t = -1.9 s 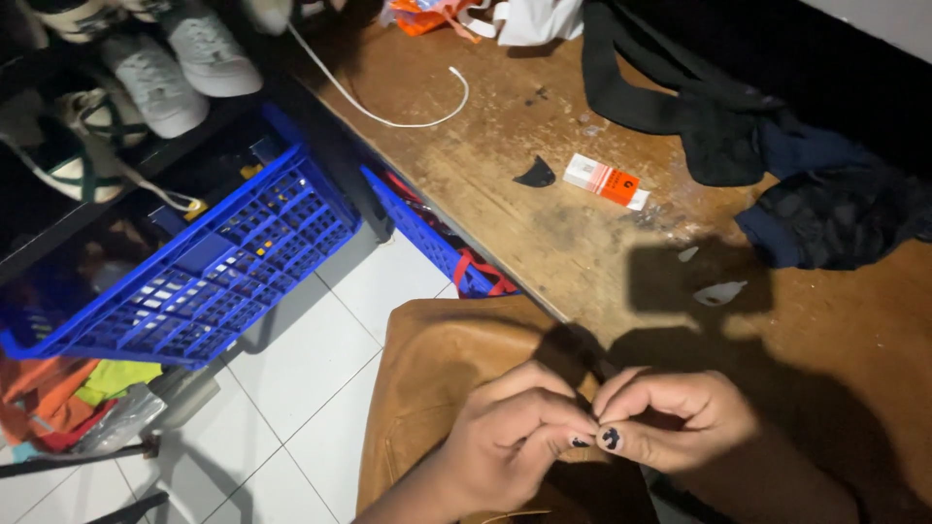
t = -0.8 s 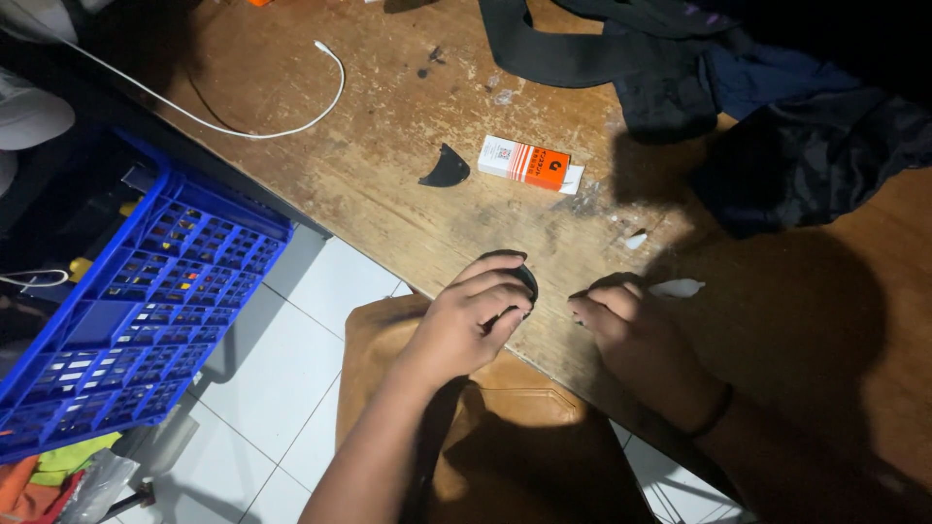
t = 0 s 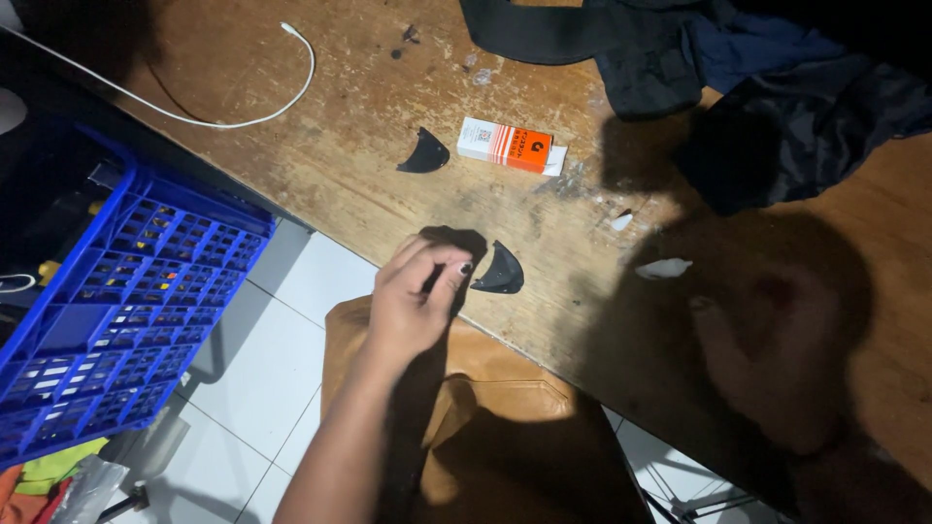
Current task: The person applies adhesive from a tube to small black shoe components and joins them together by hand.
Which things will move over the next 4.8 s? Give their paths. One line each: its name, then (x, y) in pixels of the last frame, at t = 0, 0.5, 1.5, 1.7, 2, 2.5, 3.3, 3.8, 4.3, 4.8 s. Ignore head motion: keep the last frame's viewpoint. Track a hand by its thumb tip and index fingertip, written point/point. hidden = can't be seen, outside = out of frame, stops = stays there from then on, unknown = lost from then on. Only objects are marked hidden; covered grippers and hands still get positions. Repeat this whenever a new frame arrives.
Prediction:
tiny black fragment: hidden hidden hidden hidden (568, 406) (564, 429) (556, 472) (569, 462) (596, 441) (582, 431)
left hand: (464, 262)/(467, 260) (493, 194)/(512, 183) (561, 341)/(568, 345) (570, 374)/(576, 375) (555, 404)/(562, 418) (540, 462)/(559, 443) (544, 484)/(542, 464) (556, 477)/(559, 456) (591, 435)/(586, 427) (584, 432)/(593, 428)
right hand: (702, 307)/(744, 261) (669, 283)/(659, 266) (751, 326)/(761, 303) (693, 429)/(661, 393) (595, 430)/(588, 415) (577, 456)/(571, 443) (578, 478)/(568, 460) (583, 469)/(578, 440) (605, 439)/(595, 437) (613, 445)/(602, 435)

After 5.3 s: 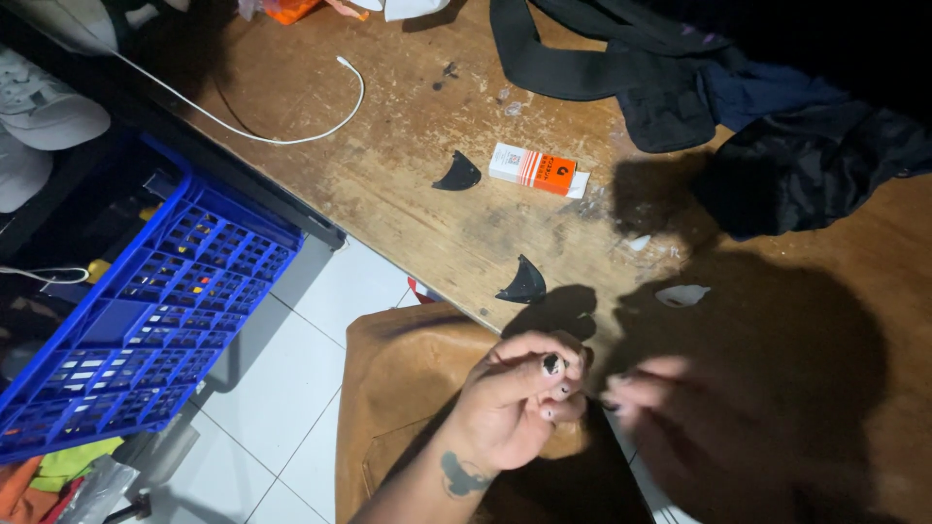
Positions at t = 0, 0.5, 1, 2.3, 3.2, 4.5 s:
small translucent glue tube: (681, 295) (681, 295) (681, 295) (681, 295) (601, 169) (511, 204)
orange and white glue box: (537, 170) (537, 170) (537, 170) (537, 170) (550, 170) (507, 221)
left hand: (557, 374)/(567, 360) (571, 396)/(579, 375) (573, 413)/(582, 401) (472, 296)/(475, 291) (523, 165)/(522, 168) (482, 238)/(485, 224)
right hand: (634, 404)/(621, 386) (601, 407)/(588, 389) (605, 441)/(599, 421) (692, 355)/(716, 293) (615, 194)/(591, 178) (552, 178)/(524, 192)

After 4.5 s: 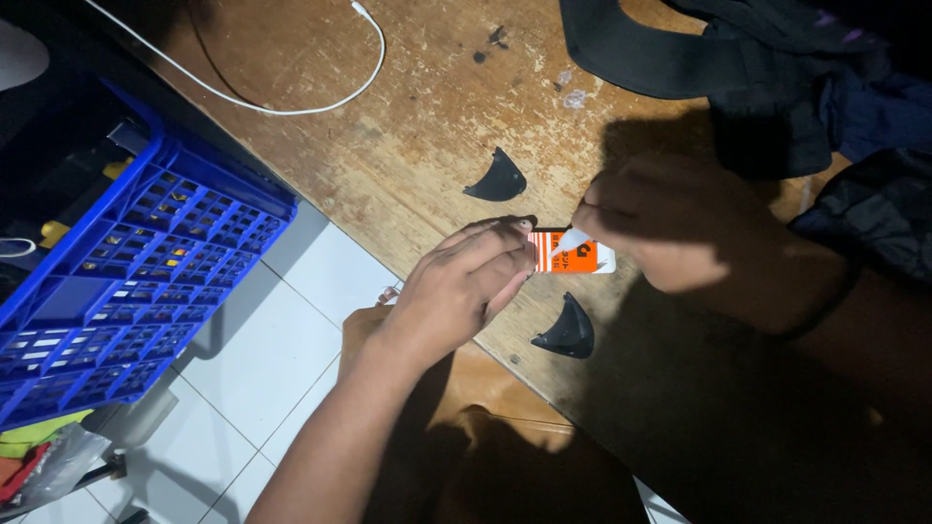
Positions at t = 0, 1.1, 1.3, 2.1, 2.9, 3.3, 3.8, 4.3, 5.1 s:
small translucent glue tube: (574, 237) (645, 199) stops
tiny black fragment: hidden hidden hidden (598, 422) (613, 459) (613, 458) (615, 466) (618, 493) hidden
left hand: (530, 275)/(534, 256) (530, 267)/(536, 261) (533, 277)/(538, 267) (589, 421)/(596, 408) (598, 461)/(602, 460) (595, 453)/(601, 453) (610, 484)/(605, 461) (602, 505)/(609, 470) (540, 356)/(540, 329)
right hand: (630, 207)/(590, 221) (640, 218)/(629, 200) (661, 240)/(647, 162) (619, 437)/(605, 440) (633, 470)/(618, 450) (620, 454)/(625, 448) (628, 461)/(623, 449) (636, 473)/(637, 458) (603, 300)/(612, 327)

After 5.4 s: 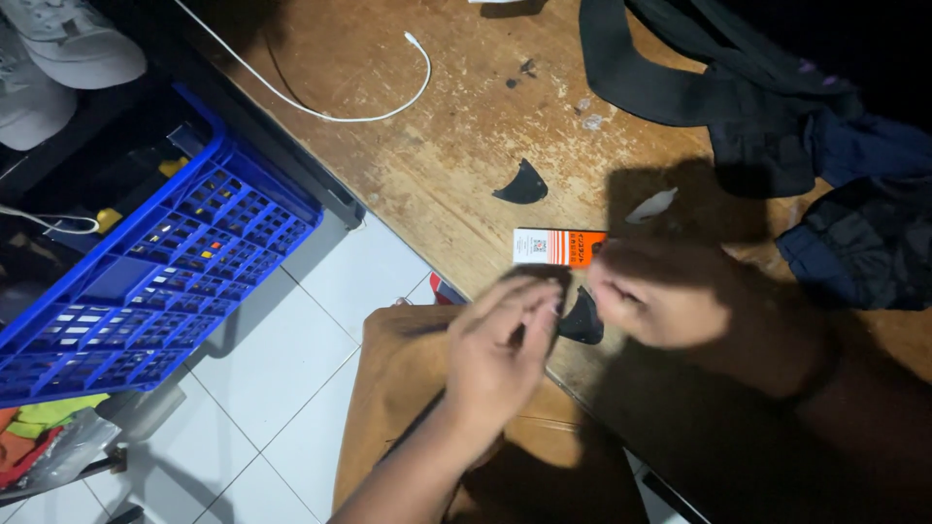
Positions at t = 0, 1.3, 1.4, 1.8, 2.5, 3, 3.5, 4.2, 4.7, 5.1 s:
black curved heel plate: (582, 320) (582, 320) (582, 320) (586, 321) (595, 470) outside outside outside outside outside
left hand: (555, 306)/(559, 290) (538, 266)/(527, 214) (538, 268)/(528, 214) (575, 349)/(576, 306) (558, 466)/(580, 451) outside outside outside outside outside
right hand: (604, 274)/(611, 290) (590, 248)/(593, 249) (590, 242)/(594, 249) (638, 325)/(640, 336) (644, 458)/(637, 470) outside outside outside outside outside

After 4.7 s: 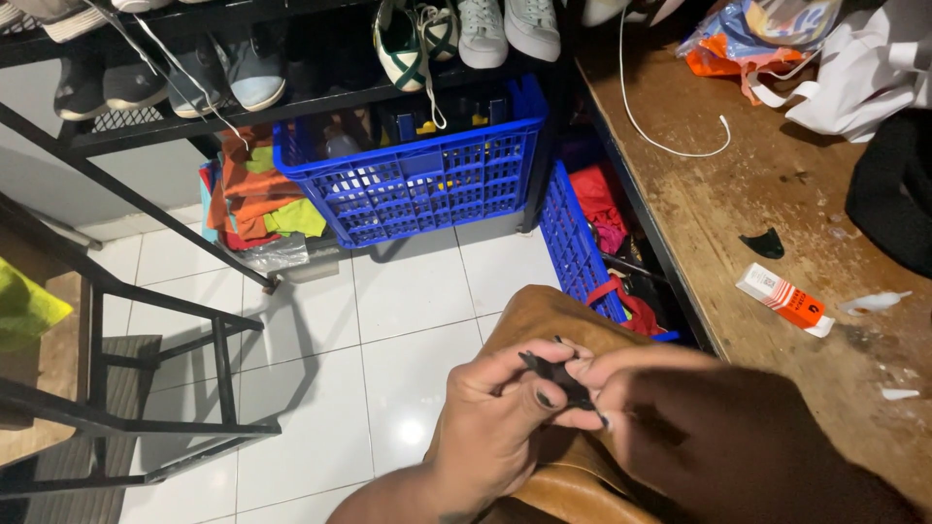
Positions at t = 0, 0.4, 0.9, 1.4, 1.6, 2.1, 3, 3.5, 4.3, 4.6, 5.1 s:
black curved heel plate: (561, 381) (550, 382) (528, 381) (526, 378) (526, 379) (529, 379) (525, 379) (526, 379) (527, 384) stops
left hand: (555, 387)/(572, 356) (524, 349)/(568, 364) (501, 337)/(530, 380) (504, 337)/(540, 359) (503, 337)/(538, 359) (508, 336)/(542, 357) (507, 333)/(538, 362) (511, 334)/(537, 365) (510, 338)/(532, 373) (509, 340)/(531, 379) (510, 342)/(532, 382)
right hand: (626, 415)/(609, 414) (611, 408)/(591, 409) (557, 418)/(558, 421) (554, 407)/(557, 414) (553, 409)/(556, 416) (561, 408)/(560, 412) (549, 410)/(560, 417) (555, 412)/(562, 417) (551, 415)/(560, 423) stops

